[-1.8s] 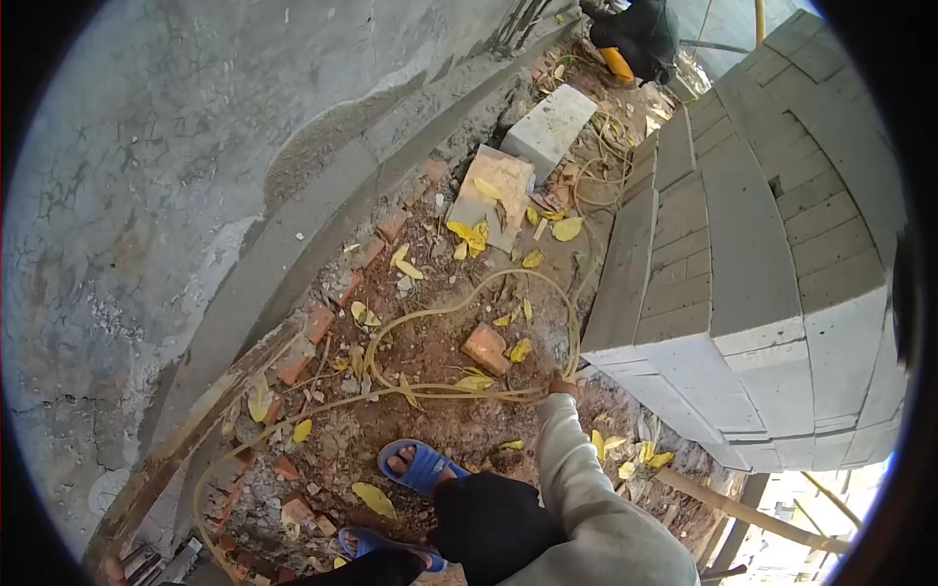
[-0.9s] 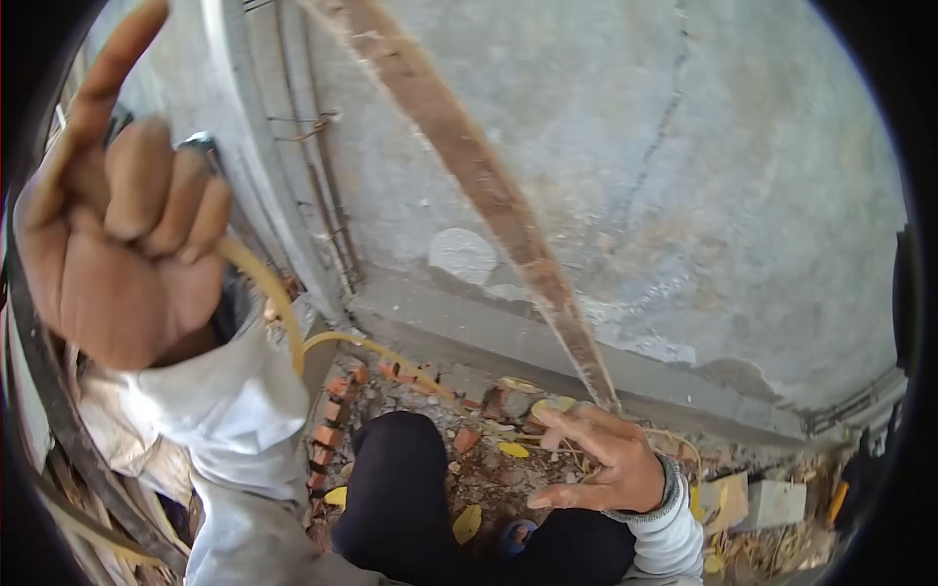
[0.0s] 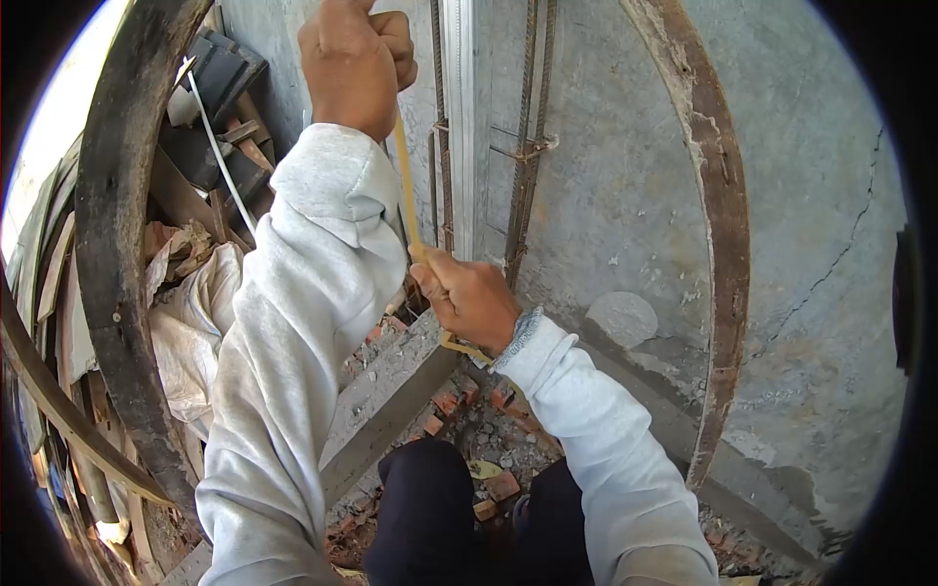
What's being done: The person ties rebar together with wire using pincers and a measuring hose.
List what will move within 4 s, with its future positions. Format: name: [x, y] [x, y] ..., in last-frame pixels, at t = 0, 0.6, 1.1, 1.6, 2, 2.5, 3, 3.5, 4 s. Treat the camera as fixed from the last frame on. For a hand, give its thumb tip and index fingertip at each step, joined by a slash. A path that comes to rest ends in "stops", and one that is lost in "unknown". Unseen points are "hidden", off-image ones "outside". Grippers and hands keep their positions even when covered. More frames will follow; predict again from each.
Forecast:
yellow translucent measuring hose: [409, 205] [468, 197] [479, 360] [451, 209] [445, 211] [444, 212] [469, 216] [462, 214] [489, 222]
left hand: outside outside outside/[539, 17] outside [332, 33]/[387, 15] [294, 81]/[351, 65] [413, 47]/[449, 79] [419, 44]/[443, 76] [453, 47]/[466, 89]
right hand: [419, 279]/[419, 254] [413, 293]/[413, 290] [383, 292]/[391, 335] [445, 191]/[458, 167] [457, 161]/[475, 145] [458, 140]/[458, 101] [460, 132]/[475, 110] [457, 216]/[470, 208] [474, 241]/[489, 211]

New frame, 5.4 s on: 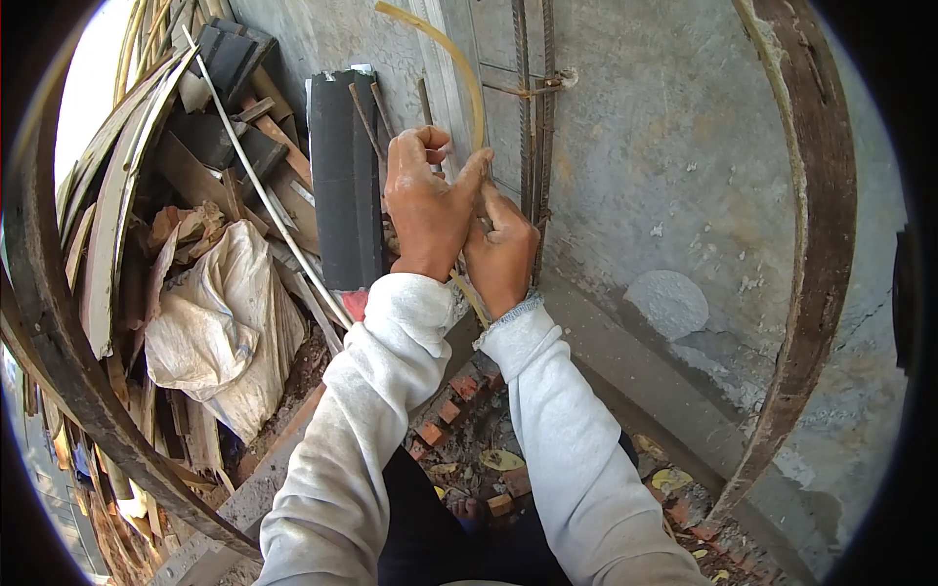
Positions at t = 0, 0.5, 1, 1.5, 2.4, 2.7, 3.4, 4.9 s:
yellow translucent measuring hose: [478, 125] [478, 172] [486, 187] [487, 187] [490, 188] [493, 191] [493, 207] [469, 223]
left hand: [488, 155]/[440, 136] [476, 92]/[420, 73] [482, 104]/[427, 86] [494, 107]/[429, 79] [490, 96]/[433, 92] [495, 92]/[436, 69] [501, 164]/[499, 90] [491, 170]/[478, 85]
right hand: [465, 210]/[478, 166] [465, 214]/[482, 175] [476, 222]/[490, 185] [477, 226]/[491, 189] [482, 228]/[492, 190] [489, 233]/[492, 197] [498, 235]/[494, 202] [532, 157]/[518, 124]

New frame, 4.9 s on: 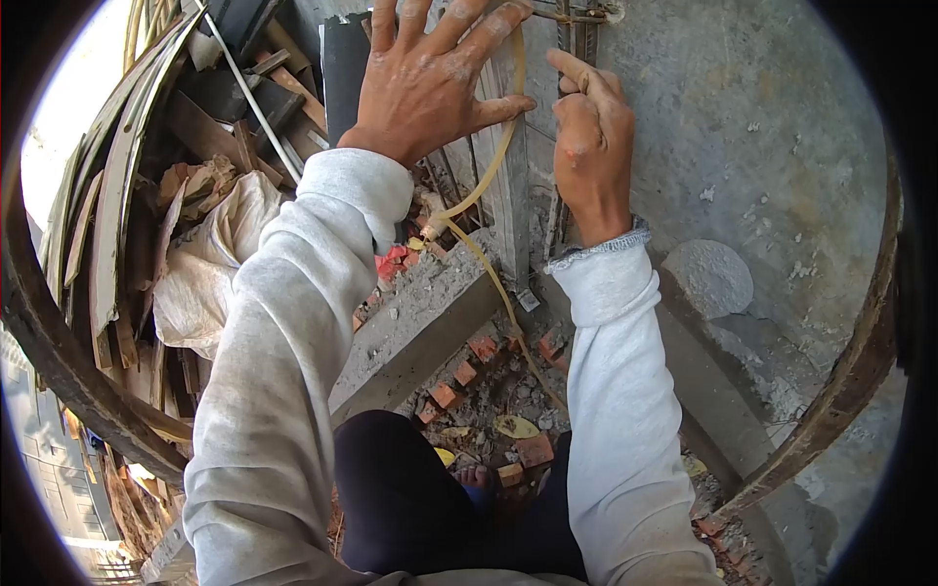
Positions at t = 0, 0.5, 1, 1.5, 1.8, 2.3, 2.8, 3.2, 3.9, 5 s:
yellow translucent measuring hose: [495, 164] [496, 160] [485, 185] [487, 179] [486, 179] [487, 168] [494, 156] [496, 143] [485, 174] [485, 174]
left hand: [524, 105]/[509, 8] [521, 100]/[515, 7] [498, 87]/[507, 8] [510, 100]/[513, 9] [501, 101]/[512, 12] [517, 92]/[529, 12] [527, 107]/outside [532, 108]/outside [506, 95]/outside [514, 85]/[526, 1]
right hand: [573, 90]/[556, 55] [534, 80]/[542, 69] [521, 70]/[535, 69] [520, 67]/[531, 68] [524, 64]/[528, 64] [525, 66]/[528, 65] [539, 71]/[542, 67] [546, 64]/[543, 62] [527, 65]/[534, 63] [522, 67]/[531, 70]

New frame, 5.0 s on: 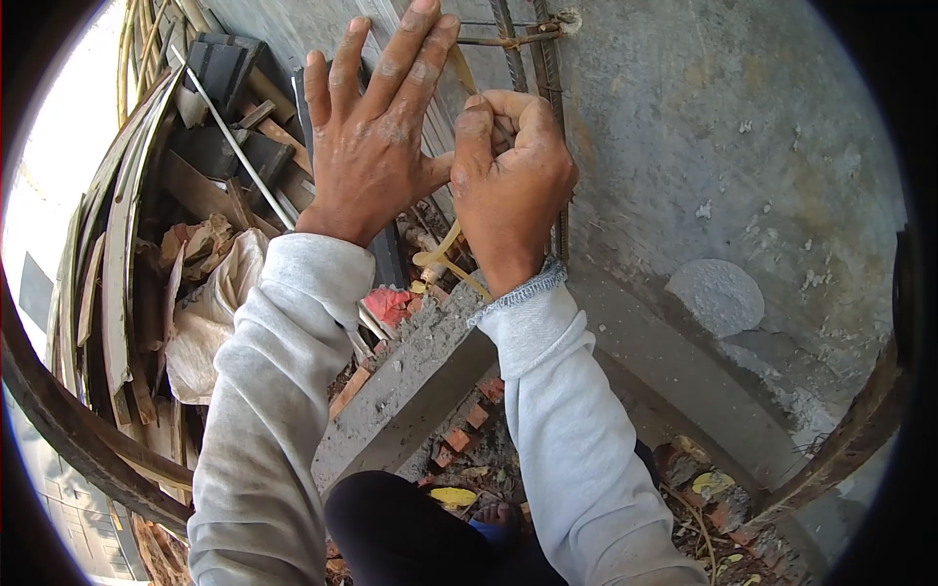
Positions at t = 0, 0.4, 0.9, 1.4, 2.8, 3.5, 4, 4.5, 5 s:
yellow translucent measuring hose: [450, 234] [451, 237] [465, 204] [444, 212] [443, 206] [442, 197] [445, 197] [445, 192] [450, 186]
left hand: [471, 128]/[460, 31] [471, 124]/[464, 26] [482, 141]/[441, 25] [483, 156]/[452, 28] [477, 137]/[435, 14] [476, 126]/outside [475, 137]/outside [471, 135]/[432, 2] [478, 142]/[434, 7]
right hand: [471, 109]/[482, 110] [474, 107]/[479, 105] [510, 103]/[516, 106] [545, 77]/[530, 73] [483, 103]/[495, 78] [469, 107]/[470, 76] [473, 106]/[460, 72] [464, 92]/[453, 59] [472, 108]/[467, 81]

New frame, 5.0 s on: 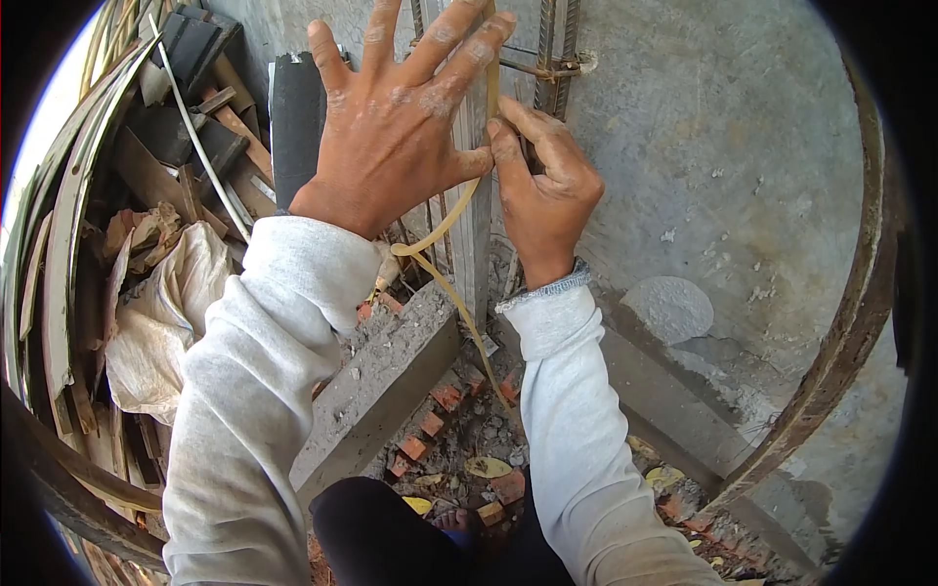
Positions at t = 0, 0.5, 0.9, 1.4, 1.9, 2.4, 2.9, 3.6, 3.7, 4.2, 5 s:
yellow translucent measuring hose: [467, 195] [463, 197] [464, 197] [468, 193] [467, 192] [471, 189] [471, 188] [480, 173] [482, 172] [481, 183] [475, 186]
left hand: [494, 157]/[493, 25] [498, 160]/[499, 25] [481, 150]/[496, 22] [469, 149]/[488, 35] [466, 149]/[483, 35] [479, 155]/[490, 21] [477, 157]/[489, 16] [473, 118]/[491, 25] [482, 63]/[489, 29] [515, 28]/[498, 28] unknown

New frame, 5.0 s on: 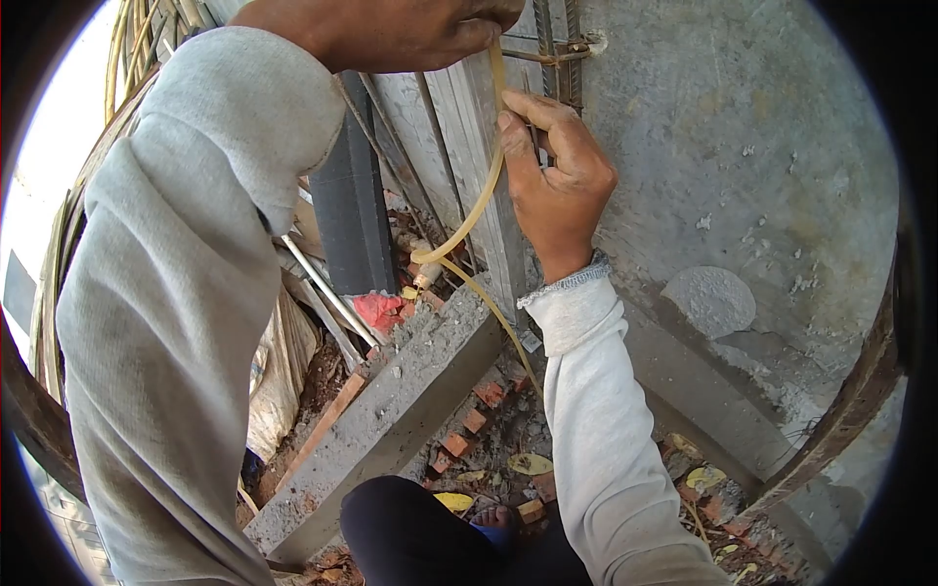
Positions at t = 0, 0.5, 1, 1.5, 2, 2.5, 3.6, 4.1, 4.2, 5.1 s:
yellow translucent measuring hose: [490, 183] [489, 185] [497, 186] [482, 228] [477, 233] [475, 228] [475, 213] [484, 201] stops
right hand: [506, 115]/[511, 96] [507, 115]/[509, 94] [532, 104]/[532, 86] [511, 103]/[512, 99] [510, 101]/[510, 96] [510, 101]/[508, 97] [508, 94]/[507, 89] [528, 94]/[525, 94] [519, 93]/[517, 96] [511, 93]/[511, 91]

